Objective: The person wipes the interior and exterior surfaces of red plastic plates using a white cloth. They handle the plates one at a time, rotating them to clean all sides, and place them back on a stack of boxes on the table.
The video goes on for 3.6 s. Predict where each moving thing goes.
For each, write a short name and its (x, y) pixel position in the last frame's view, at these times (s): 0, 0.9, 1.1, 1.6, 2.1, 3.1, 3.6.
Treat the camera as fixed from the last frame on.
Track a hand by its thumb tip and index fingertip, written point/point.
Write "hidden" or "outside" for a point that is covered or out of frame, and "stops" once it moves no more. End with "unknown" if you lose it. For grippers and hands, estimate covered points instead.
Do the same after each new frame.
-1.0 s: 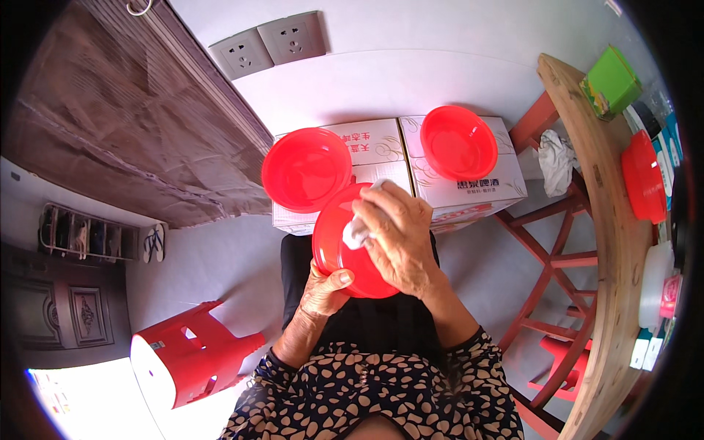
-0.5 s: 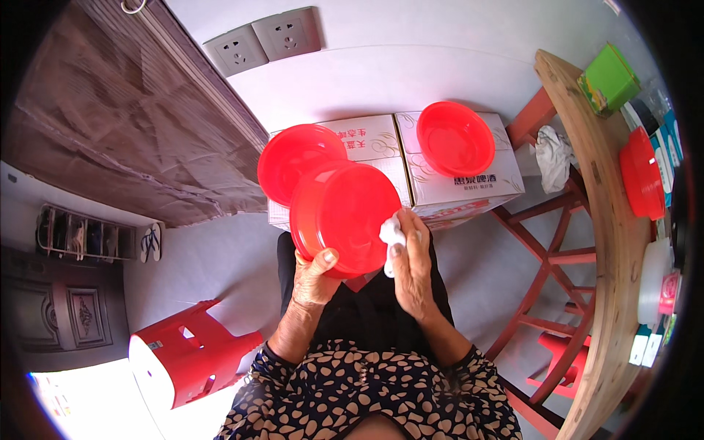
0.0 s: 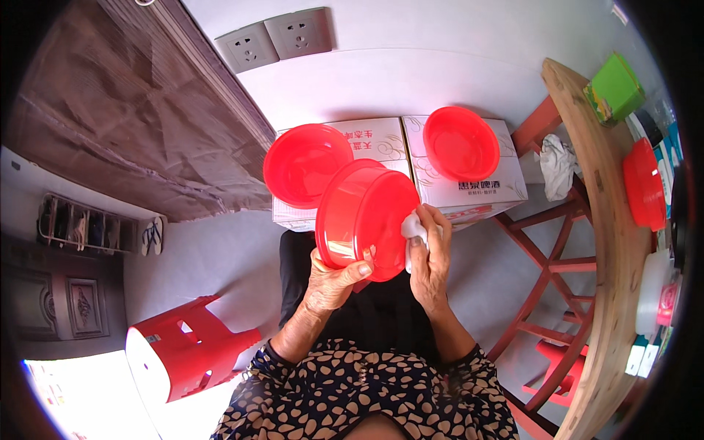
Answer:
red plastic bowl: (366, 220) (381, 262) (385, 279) (393, 256) (380, 246) (376, 263) (362, 244)
white cloth: (412, 231) (387, 245) (389, 260) (426, 207) (364, 266) (393, 232) (418, 231)
left hand: (371, 265)/(363, 237) (392, 301)/(391, 280) (394, 312)/(397, 285) (385, 310)/(387, 279) (381, 297)/(378, 278) (378, 307)/(374, 291) (350, 279)/(348, 252)
right hand: (416, 237)/(421, 211) (397, 248)/(387, 228) (394, 262)/(387, 245) (419, 220)/(418, 200) (368, 269)/(362, 257) (390, 232)/(391, 225) (424, 216)/(414, 208)

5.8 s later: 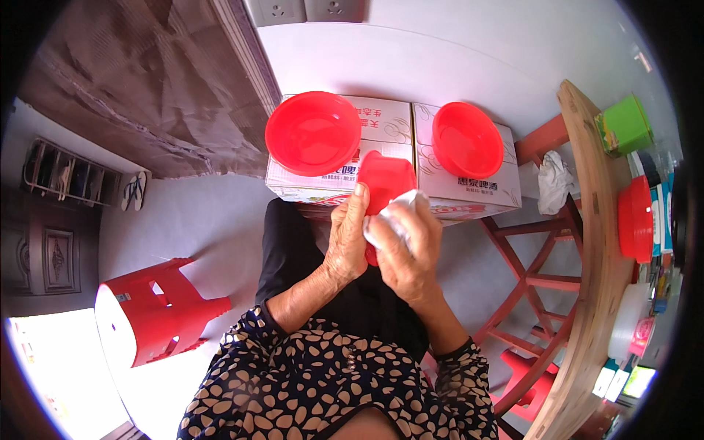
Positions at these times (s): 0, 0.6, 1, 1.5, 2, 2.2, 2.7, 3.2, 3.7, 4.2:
red plastic bowl: (386, 189) (388, 200) (392, 228) (391, 222) (373, 224) (358, 207) (333, 163) (317, 124) (315, 134) (311, 132)
white cloth: (391, 216) (438, 223) (441, 200) (364, 231) (420, 218) (417, 196) hidden hidden hidden hidden
left hand: (359, 182)/(390, 195) (333, 183)/(361, 174) (348, 217)/(370, 207) (342, 217)/(367, 221) (341, 224)/(360, 215) (341, 249)/(343, 237) (333, 224)/(336, 213) (289, 165)/(296, 152) (278, 176)/(291, 162) (282, 178)/(286, 152)
right hand: (381, 231)/(379, 220) (441, 230)/(445, 203) (445, 199)/(434, 185) (360, 255)/(360, 234) (416, 223)/(419, 205) (407, 198)/(417, 182) (388, 153)/(393, 136) (365, 127)/(371, 104) (358, 143)/(369, 118) (358, 137)/(377, 118)

